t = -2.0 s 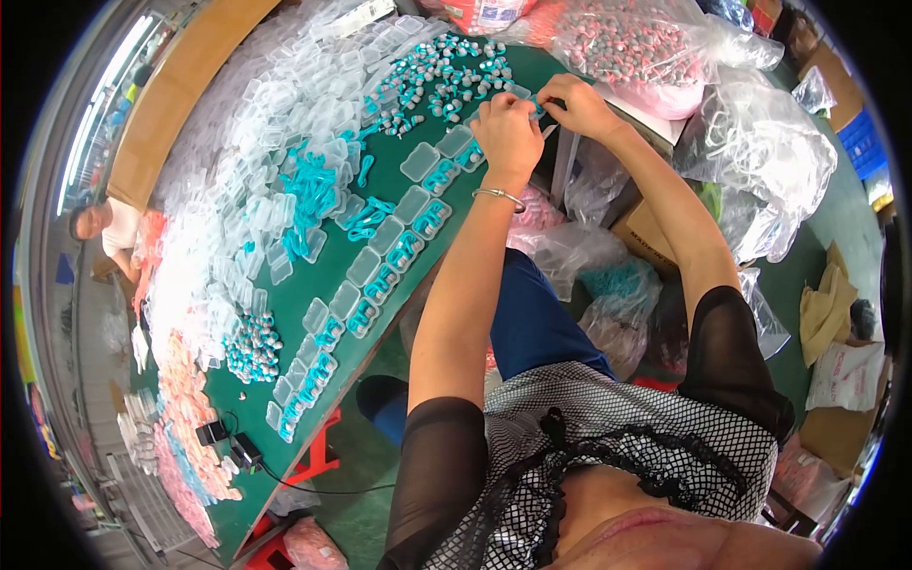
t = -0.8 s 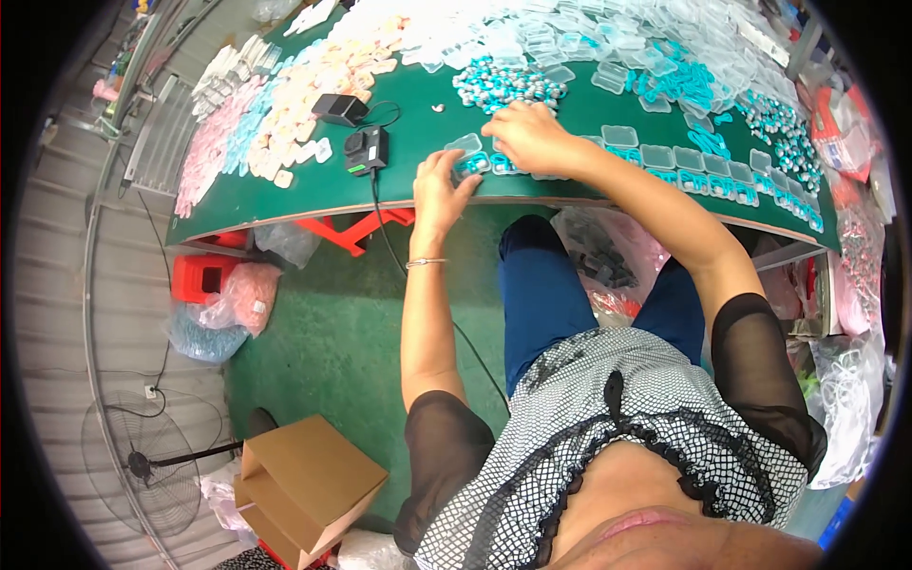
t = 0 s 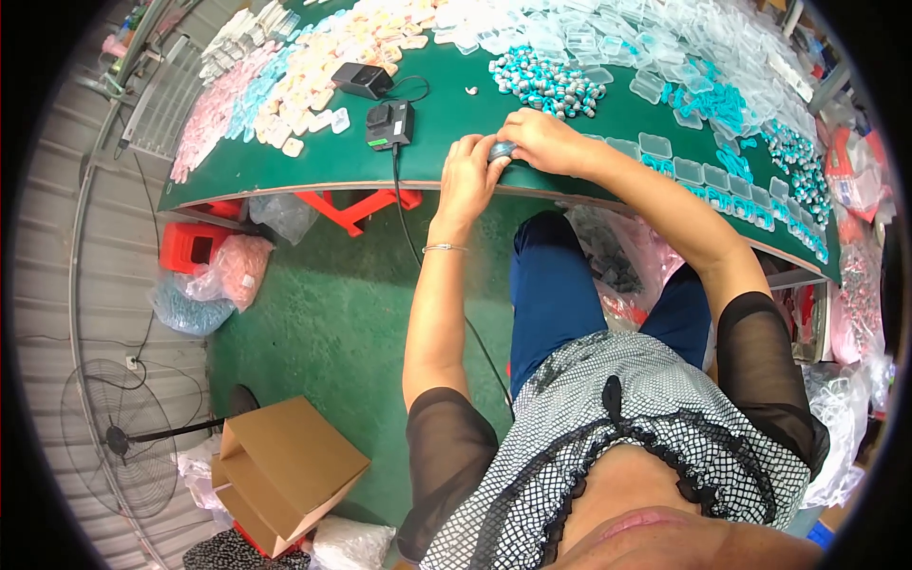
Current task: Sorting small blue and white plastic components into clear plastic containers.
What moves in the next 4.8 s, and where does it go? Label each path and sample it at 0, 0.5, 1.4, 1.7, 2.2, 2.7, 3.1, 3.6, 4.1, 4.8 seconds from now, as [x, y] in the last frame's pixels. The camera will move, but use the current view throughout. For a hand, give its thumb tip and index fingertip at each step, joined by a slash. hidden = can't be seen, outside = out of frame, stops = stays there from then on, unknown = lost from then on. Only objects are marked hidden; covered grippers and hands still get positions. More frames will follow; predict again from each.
clear plastic case with blue parts: [500, 151] [497, 150] [481, 148] stops
clear plastic case with blue parts: [545, 157] [545, 157] [548, 155] [540, 152] [536, 153] [531, 150] hidden hidden hidden [520, 155]
left hand: [502, 158]/[494, 139] [500, 165]/[490, 138] [539, 168]/[529, 146] [534, 167]/[525, 145] [528, 164]/[522, 136] [526, 157]/[523, 141] [564, 182]/[558, 153] [580, 176]/[580, 129] [569, 163]/[566, 145] [593, 189]/[591, 157]
right hand: [512, 157]/[501, 141] [547, 123]/[544, 118] [557, 139]/[553, 131] [555, 153]/[549, 140] [547, 168]/[545, 152] [537, 156]/[533, 141] [597, 141]/[594, 128] [597, 150]/[594, 140] [585, 166]/[576, 144] [627, 144]/[623, 132]

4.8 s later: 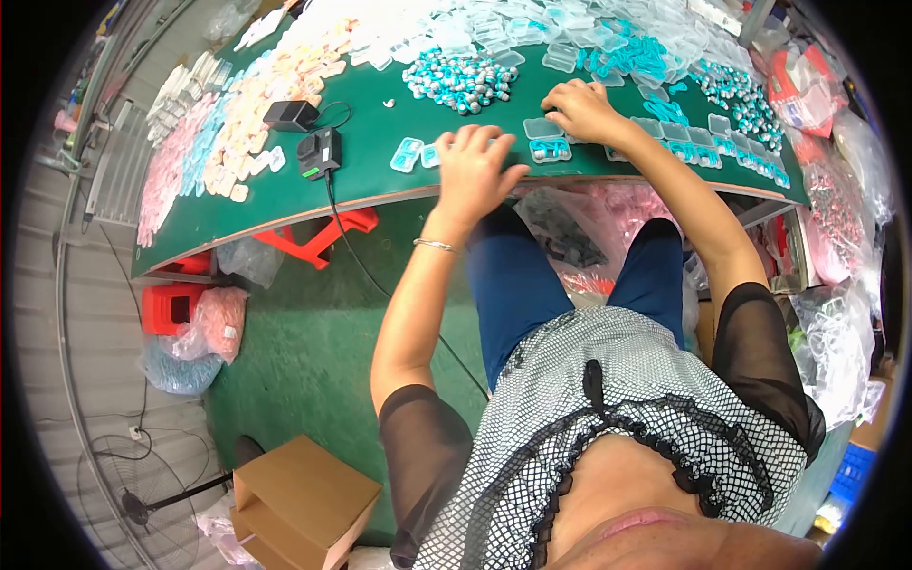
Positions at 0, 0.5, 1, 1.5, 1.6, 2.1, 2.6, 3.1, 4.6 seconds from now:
clear plastic case with blue parts: [549, 147] [548, 148] [545, 148] [542, 141] [537, 143] [525, 142] [505, 145] stops
clear plastic case with blue parts: [620, 147] [620, 147] [620, 147] [620, 147] [620, 147] [620, 147] [620, 147] hidden [574, 133]
left hand: [521, 170]/[510, 139] [546, 164]/[524, 122] [546, 163]/[530, 136] [538, 153]/[530, 137] [534, 154]/[528, 139] [536, 161]/[527, 137] [569, 151]/[558, 133] [565, 147]/[556, 136] [568, 149]/[568, 124]
right hand: [551, 119]/[545, 109] [552, 123]/[554, 116] [561, 158]/[555, 143] [553, 151]/[545, 132] [548, 151]/[540, 132] [583, 112]/[579, 100] [582, 113]/[582, 104] [586, 133]/[585, 122] [590, 154]/[579, 135]

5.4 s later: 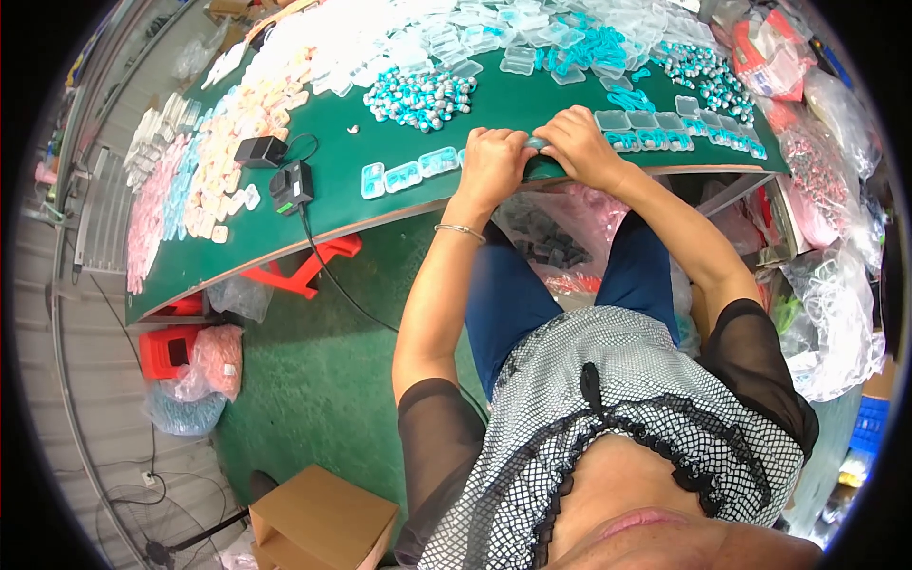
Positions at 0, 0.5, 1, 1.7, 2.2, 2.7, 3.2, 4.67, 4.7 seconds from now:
clear plastic case with blue parts: hidden [582, 147] [587, 146] [556, 139] hidden hidden hidden hidden hidden
clear plastic case with blue parts: [651, 140] hidden hidden hidden [566, 139] [564, 147] stops
left hand: [531, 153]/[525, 141] [541, 162]/[539, 135] [583, 152]/[573, 119] [544, 154]/[546, 133] [558, 154]/[553, 129] [559, 159]/[553, 142] [554, 153]/[545, 134] [549, 144]/[544, 131] [548, 144]/[543, 131]
right hand: [547, 153]/[538, 135] [585, 120]/[579, 110] [589, 126]/[586, 113] [583, 134]/[577, 118] [573, 152]/[563, 124] [572, 162]/[560, 135] [567, 149]/[558, 126] [586, 156]/[570, 140] [585, 157]/[570, 140]

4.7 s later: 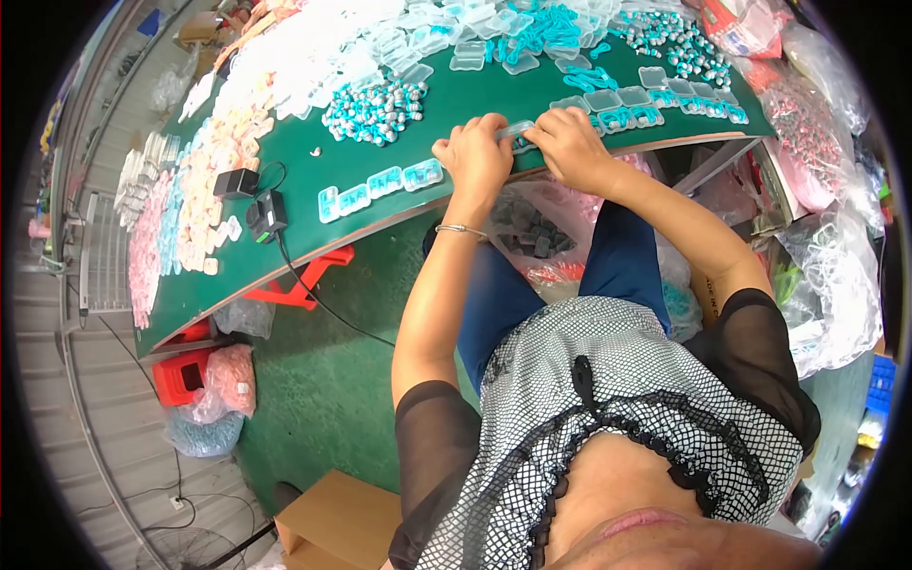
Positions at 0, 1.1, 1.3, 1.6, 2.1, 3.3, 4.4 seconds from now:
clear plastic case with blue parts: [519, 137] [515, 136] [513, 136] [498, 136] [487, 140] hidden hidden
clear plastic case with blue parts: hidden hidden hidden hidden [581, 130] [556, 129] hidden
left hand: [506, 138]/[499, 126] [511, 149]/[504, 131] [506, 151]/[500, 136] [492, 159]/[484, 134] [577, 152]/[566, 119] [544, 146]/[546, 122] [541, 130]/[534, 118]
right hand: [546, 147]/[527, 131] [527, 142]/[517, 125] [524, 142]/[512, 125] [551, 112]/[535, 91] [575, 107]/[567, 96] [586, 130]/[577, 109] [575, 143]/[562, 129]

